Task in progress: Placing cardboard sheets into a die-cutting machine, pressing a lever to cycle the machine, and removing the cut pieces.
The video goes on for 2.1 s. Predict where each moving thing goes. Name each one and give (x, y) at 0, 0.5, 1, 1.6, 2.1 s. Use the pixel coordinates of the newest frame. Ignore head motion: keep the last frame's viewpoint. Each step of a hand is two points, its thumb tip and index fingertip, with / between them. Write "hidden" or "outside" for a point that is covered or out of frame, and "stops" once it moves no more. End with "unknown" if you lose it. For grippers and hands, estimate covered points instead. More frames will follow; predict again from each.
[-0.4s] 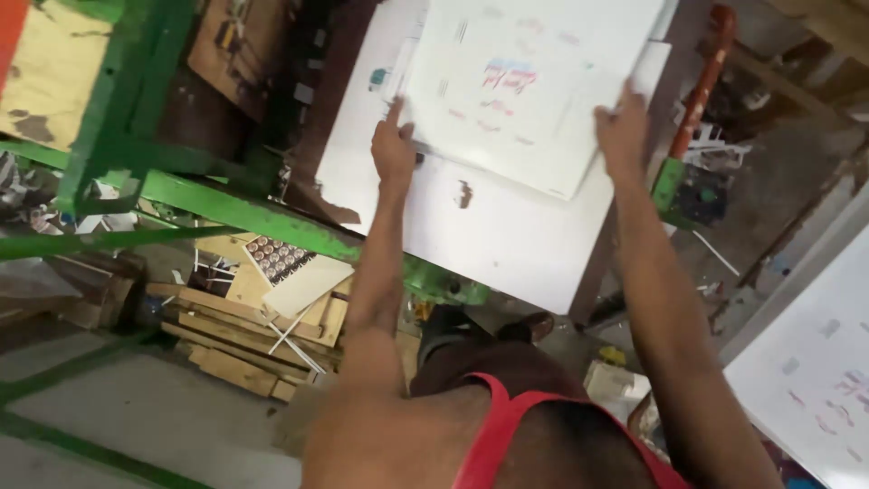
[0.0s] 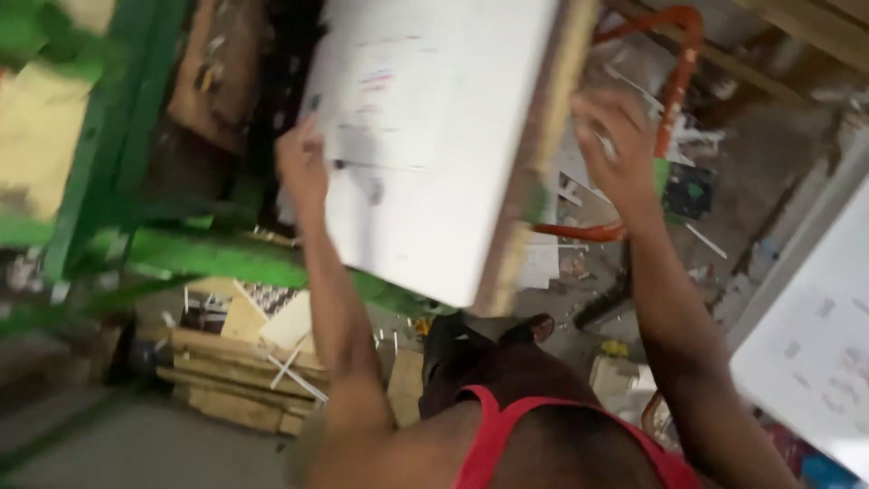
white printed cardboard sheet: (387, 84) hidden hidden (457, 93) hidden
white printed cardboard sheet: (828, 340) (828, 340) outside (780, 306) (439, 106)
left hand: (325, 151)/(322, 134) (587, 253)/(584, 249) (730, 322)/(731, 317) (694, 324)/(727, 288) (349, 168)/(347, 145)
right hand: (577, 127)/(576, 101) (739, 314)/(768, 312) (760, 317)/(777, 315) (769, 370)/(765, 351) (506, 147)/(527, 113)

